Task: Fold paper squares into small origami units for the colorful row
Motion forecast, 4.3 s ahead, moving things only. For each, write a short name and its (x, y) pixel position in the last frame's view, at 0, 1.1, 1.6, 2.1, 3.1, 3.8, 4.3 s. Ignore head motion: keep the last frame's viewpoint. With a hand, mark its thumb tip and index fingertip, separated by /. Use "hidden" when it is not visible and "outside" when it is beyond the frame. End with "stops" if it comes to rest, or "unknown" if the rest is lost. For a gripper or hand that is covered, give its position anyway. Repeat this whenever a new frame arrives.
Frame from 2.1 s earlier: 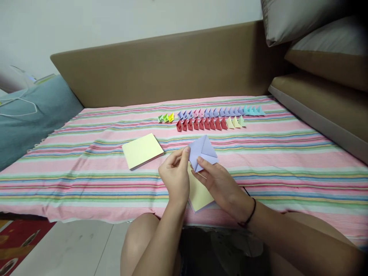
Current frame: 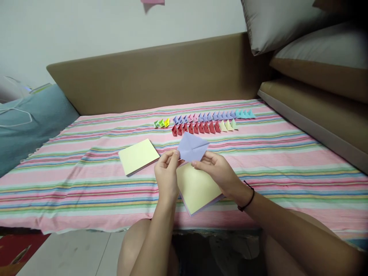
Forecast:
lavender folded origami paper: (192, 149) (198, 158) (204, 161) (201, 159) (205, 160) (204, 171) (210, 172)
left hand: (179, 152)/(180, 153) (197, 160)/(191, 155) (194, 165)/(188, 161) (187, 153)/(191, 148) (195, 162)/(195, 159) (195, 159)/(192, 156) (199, 160)/(197, 158)
right hand: (192, 162)/(189, 155) (205, 162)/(204, 165) (213, 161)/(221, 168) (216, 157)/(208, 157) (216, 154)/(214, 157) (207, 160)/(207, 164) (208, 156)/(207, 160)

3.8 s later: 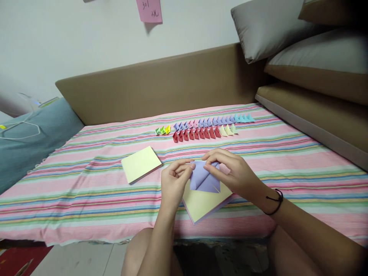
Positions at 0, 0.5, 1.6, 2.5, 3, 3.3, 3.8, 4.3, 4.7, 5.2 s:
lavender folded origami paper: (205, 177) (211, 178) (207, 172) (205, 173) (203, 171) (204, 173) (204, 174) (203, 172) (204, 170) (204, 165)
left hand: (196, 165)/(193, 162) (200, 167)/(198, 164) (195, 164)/(194, 160) (194, 164)/(192, 158) (192, 163)/(189, 157) (194, 163)/(190, 157) (193, 163)/(190, 156) (192, 163)/(188, 156) (193, 162)/(187, 153) (191, 162)/(183, 152)
right hand: (208, 166)/(208, 170) (209, 162)/(208, 166) (203, 169)/(204, 158) (201, 170)/(201, 158) (203, 166)/(208, 167) (204, 168)/(206, 165) (207, 160)/(210, 164) (210, 155)/(208, 161) (199, 170)/(197, 170) (200, 169)/(198, 162)

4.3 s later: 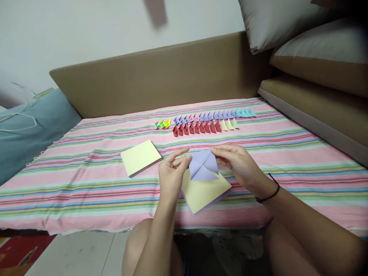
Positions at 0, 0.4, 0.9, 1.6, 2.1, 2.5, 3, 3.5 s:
lavender folded origami paper: (203, 165) (204, 163) (204, 158) (202, 146) (196, 155) (199, 160) (206, 164) (204, 165)
left hand: (192, 156)/(188, 149) (193, 156)/(187, 146) (191, 155)/(183, 145) (191, 155)/(188, 153) (199, 160)/(195, 156) (201, 162)/(199, 165) (192, 172)/(193, 173) (208, 169)/(200, 157)
right hand: (211, 148)/(209, 154) (199, 163)/(197, 164) (200, 163)/(198, 156) (204, 156)/(205, 144) (206, 164)/(204, 151) (205, 163)/(203, 166) (215, 164)/(219, 168) (211, 167)/(213, 171)

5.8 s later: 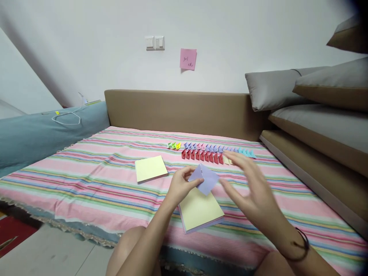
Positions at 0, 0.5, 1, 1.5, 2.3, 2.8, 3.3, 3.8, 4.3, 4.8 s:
lavender folded origami paper: (204, 179) (211, 177) (207, 177) (207, 182) (208, 183) (207, 187) stops
left hand: (204, 180)/(202, 172) (205, 175)/(201, 174) (200, 176)/(202, 176) (203, 180)/(204, 176) (209, 179)/(205, 168) (210, 182)/(208, 179) (210, 182)/(206, 181) (207, 179)/(206, 180) (208, 181)/(205, 180) (203, 175)/(203, 182)
right hand: (217, 178)/(218, 156) (215, 176)/(215, 175) (216, 176)/(215, 176) (215, 183)/(209, 182) (213, 176)/(218, 182) (211, 182)/(216, 184) (209, 185)/(213, 179) (211, 183)/(213, 184) (215, 180)/(212, 188) (213, 179)/(212, 185)

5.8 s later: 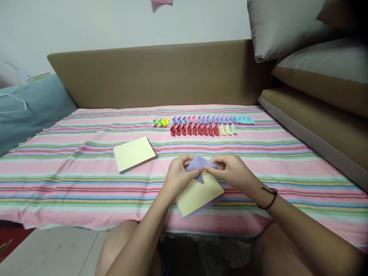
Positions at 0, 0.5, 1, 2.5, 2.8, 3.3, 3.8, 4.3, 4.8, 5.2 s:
lavender folded origami paper: (200, 167) (199, 170) (205, 174) (202, 159) (198, 166) (206, 165) (204, 164) (201, 161) (201, 160) (199, 163)
left hand: (205, 170)/(202, 164) (204, 173)/(201, 168) (210, 177)/(208, 171) (197, 156)/(200, 156) (196, 159)/(196, 160) (201, 158)/(197, 150) (199, 159)/(199, 149) (202, 162)/(202, 154) (201, 160)/(195, 145) (205, 164)/(198, 152)
right hand: (206, 168)/(209, 174) (222, 170)/(225, 175) (214, 177)/(219, 184) (214, 164)/(205, 166) (218, 158)/(204, 156) (212, 161)/(215, 157) (215, 163)/(206, 161) (213, 165)/(211, 166) (210, 159)/(216, 164) (207, 162)/(213, 166)

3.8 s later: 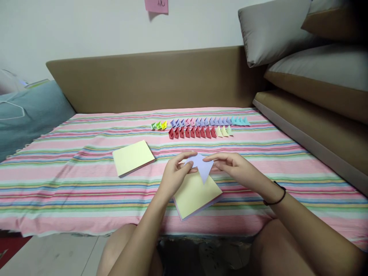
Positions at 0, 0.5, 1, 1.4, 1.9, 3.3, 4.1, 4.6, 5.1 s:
left hand: (197, 161)/(197, 152) (200, 164)/(200, 156) (199, 162)/(193, 148) (202, 166)/(196, 154) (196, 159)/(195, 166) (198, 161)/(195, 168) (197, 160)/(194, 166) (191, 157)/(193, 162) (205, 165)/(203, 164)
right hand: (212, 165)/(204, 163) (210, 166)/(208, 167) (207, 161)/(213, 165) (205, 164)/(210, 168) (203, 165)/(208, 162) (195, 169)/(199, 175) (204, 162)/(208, 167) (204, 160)/(207, 164) (205, 160)/(203, 156)

